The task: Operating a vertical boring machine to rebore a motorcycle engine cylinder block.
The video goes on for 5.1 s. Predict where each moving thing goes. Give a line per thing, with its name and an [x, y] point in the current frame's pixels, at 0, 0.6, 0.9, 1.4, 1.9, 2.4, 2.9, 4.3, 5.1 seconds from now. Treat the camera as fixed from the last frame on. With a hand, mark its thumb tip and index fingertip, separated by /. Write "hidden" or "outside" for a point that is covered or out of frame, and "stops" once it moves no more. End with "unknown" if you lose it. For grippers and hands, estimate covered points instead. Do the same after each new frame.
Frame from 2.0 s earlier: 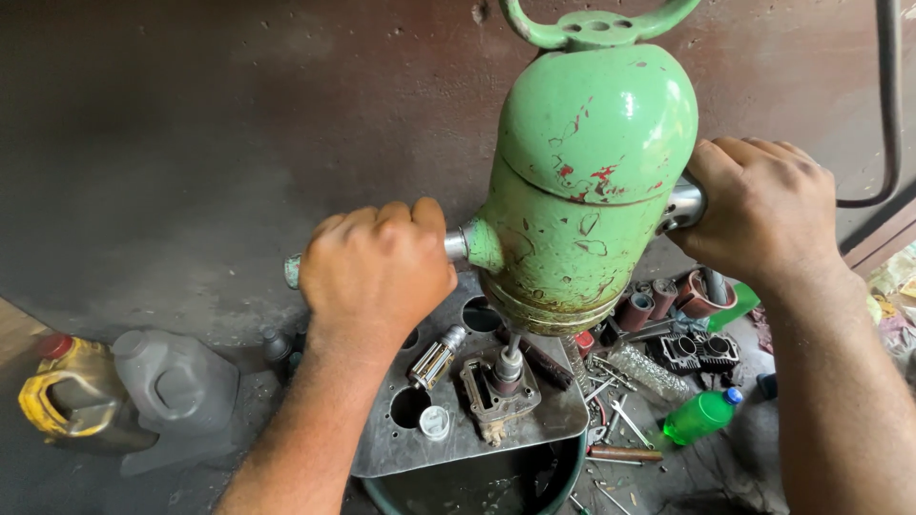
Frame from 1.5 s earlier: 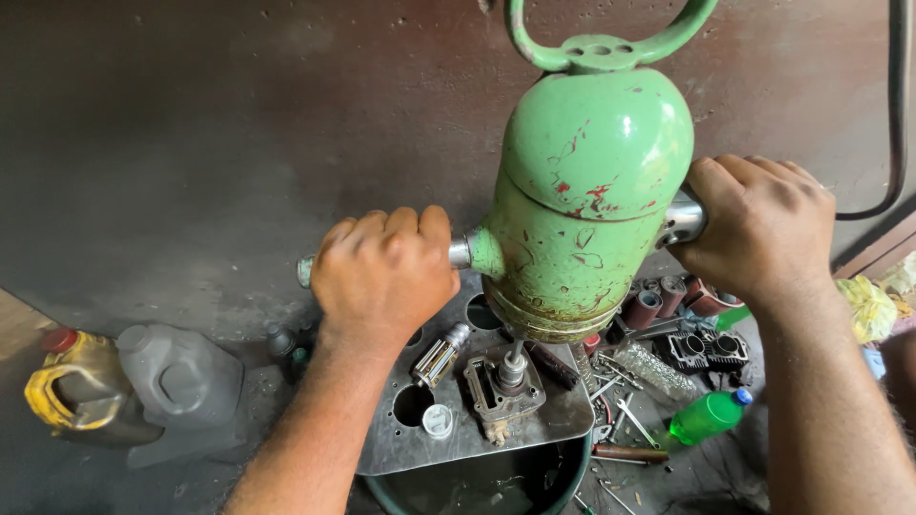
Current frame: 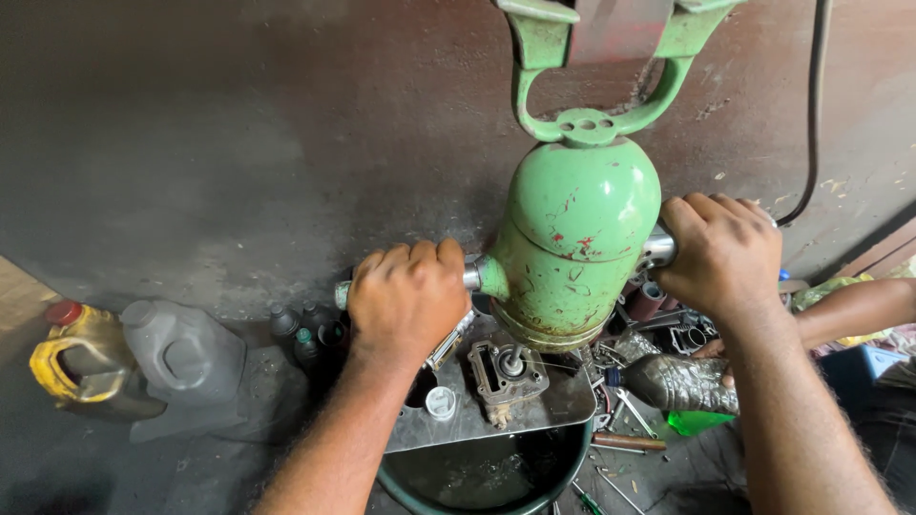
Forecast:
green boring machine with two side handles: [574, 243] [576, 226] [581, 202] [587, 165] [577, 173] [569, 199] [574, 215] [586, 217] [583, 153]
left hand: [423, 264]/[430, 280] [427, 257]/[430, 261] [425, 242]/[425, 244] [425, 218]/[425, 217] [411, 214]/[414, 220] [415, 237]/[422, 251] [431, 245]/[434, 256] [440, 252]/[437, 255] [418, 207]/[420, 211]
right hand: [677, 249]/[673, 227] [673, 236]/[670, 205] [668, 213]/[674, 189] [668, 183]/[679, 156] [675, 192]/[679, 172] [665, 205]/[670, 185] [674, 223]/[674, 197] [695, 228]/[690, 195] [704, 172]/[699, 146]

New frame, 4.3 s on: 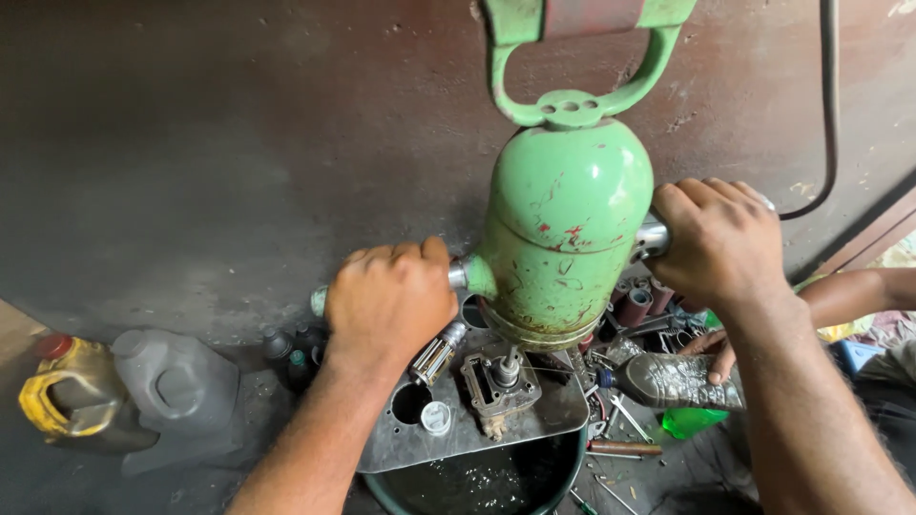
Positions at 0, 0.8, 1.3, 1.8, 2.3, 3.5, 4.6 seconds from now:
green boring machine with two side handles: [563, 236] [556, 175] [548, 207] [539, 235] [538, 267] [545, 200] [540, 236]
left hand: [423, 275]/[420, 278] [400, 233]/[401, 237] [402, 238]/[402, 246] [392, 265]/[400, 273] [403, 285]/[407, 290] [400, 246]/[401, 247] [396, 262]/[400, 274]
right hand: [668, 242]/[662, 210] [674, 188]/[667, 164] [657, 207]/[664, 204] [649, 240]/[647, 220] [640, 275]/[646, 252] [652, 207]/[652, 181] [655, 237]/[651, 215]

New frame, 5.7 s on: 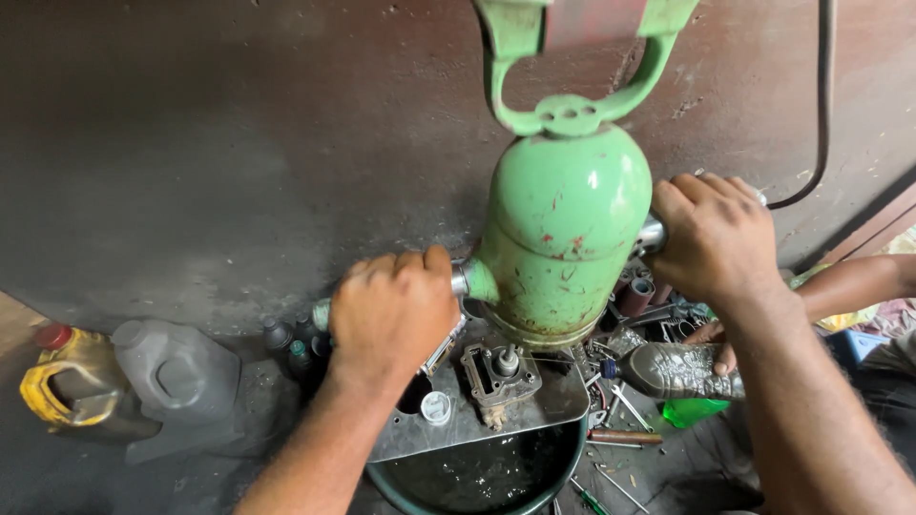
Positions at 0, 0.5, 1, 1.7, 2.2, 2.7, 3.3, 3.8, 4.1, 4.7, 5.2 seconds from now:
green boring machine with two side handles: [561, 239] [569, 187] [558, 187] [550, 223] [552, 244] [560, 247] [567, 193] [562, 181] [546, 199] [544, 225] [547, 246]
left hand: [426, 276]/[424, 281] [417, 237]/[415, 240] [401, 227]/[402, 235] [401, 256]/[408, 265] [413, 271]/[418, 275] [425, 285]/[428, 287] [414, 238]/[412, 247] [389, 225]/[397, 237] [387, 241]/[390, 249] [397, 259]/[402, 268] [406, 270]/[412, 280]
right hand: [667, 236]/[661, 206] [670, 187]/[675, 172] [679, 186]/[679, 181] [667, 229]/[664, 206] [662, 244]/[662, 224] [656, 236]/[653, 210] [666, 201]/[672, 170] [660, 179]/[674, 171] [659, 196]/[666, 195] [655, 230]/[657, 209] [651, 245]/[653, 227]

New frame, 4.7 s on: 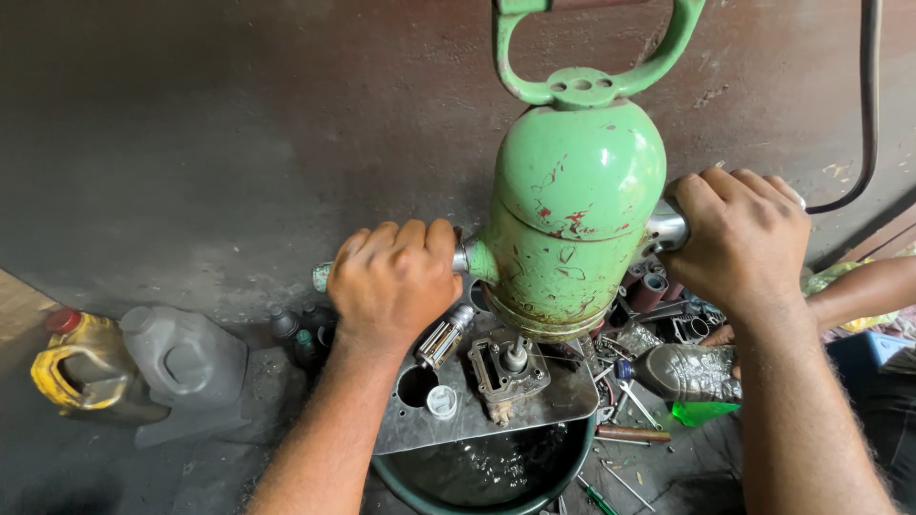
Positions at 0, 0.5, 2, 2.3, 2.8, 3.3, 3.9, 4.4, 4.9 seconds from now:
green boring machine with two side handles: [570, 222] [571, 243] [573, 181] [566, 200] [572, 228] [579, 231] [589, 176] [590, 177] [567, 211]
left hand: [421, 253]/[426, 261] [428, 264]/[434, 275] [410, 218]/[411, 227] [402, 233]/[410, 245] [421, 256]/[425, 264] [432, 267]/[435, 273] [431, 228]/[426, 227] [409, 228]/[418, 244] [418, 239]/[415, 247]
right hand: [682, 229]/[685, 207] [677, 244]/[680, 226] [684, 192]/[695, 183] [680, 208]/[688, 197] [676, 240]/[687, 219] [668, 226]/[670, 204] [675, 191]/[688, 166] [666, 166]/[687, 169] [683, 216]/[685, 207]

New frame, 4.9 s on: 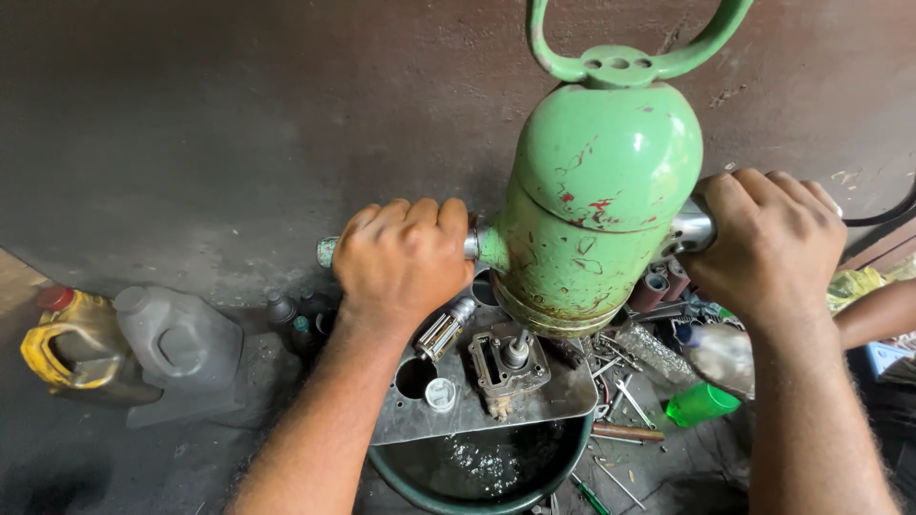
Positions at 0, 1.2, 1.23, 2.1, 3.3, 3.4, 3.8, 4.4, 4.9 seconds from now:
green boring machine with two side handles: [595, 210] [609, 186] [611, 184] [600, 188] [608, 211] [611, 203] [630, 157] [611, 189] [605, 222]
left hand: [441, 234]/[438, 243] [447, 227]/[445, 225] [448, 226]/[445, 224] [434, 219]/[434, 231] [455, 252]/[456, 263] [451, 241]/[450, 250] [454, 224]/[455, 234] [430, 227]/[441, 254] [445, 250]/[449, 267]
right hand: [713, 219]/[717, 211] [707, 196]/[720, 178] [707, 193]/[721, 175] [708, 185]/[718, 187] [691, 208]/[703, 192] [693, 199]/[706, 183] [686, 164]/[710, 141] [687, 172]/[712, 181] [684, 214]/[699, 203]

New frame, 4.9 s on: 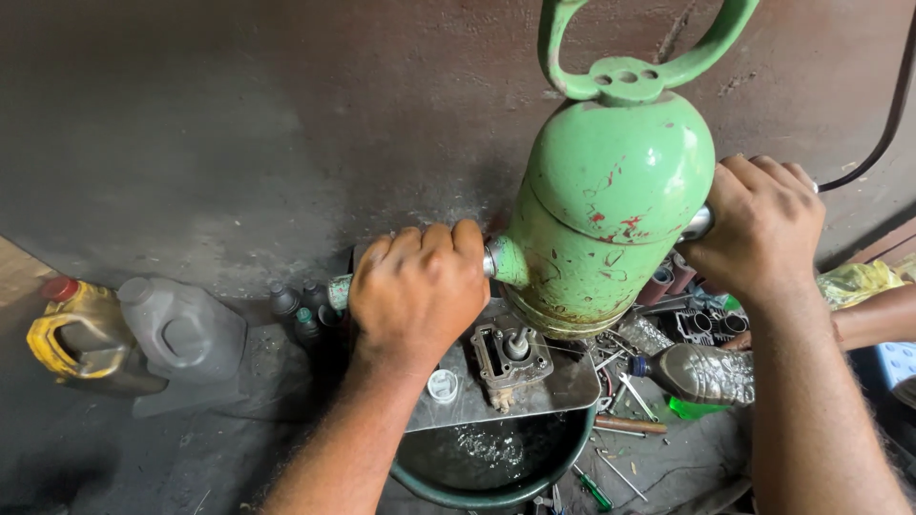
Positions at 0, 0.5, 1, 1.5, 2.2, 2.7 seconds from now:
green boring machine with two side handles: [608, 217] [606, 228] [616, 178] [625, 175] [627, 182] [626, 182]
left hand: [447, 247]/[451, 264] [460, 280]/[462, 289] [448, 232]/[444, 232] [455, 241]/[460, 264] [471, 256]/[474, 272] [469, 254]/[473, 275]
right hand: [687, 208]/[703, 198] [680, 211]/[691, 186] [696, 189]/[712, 166] [660, 171]/[696, 140] [656, 182]/[678, 125] [664, 184]/[684, 120]

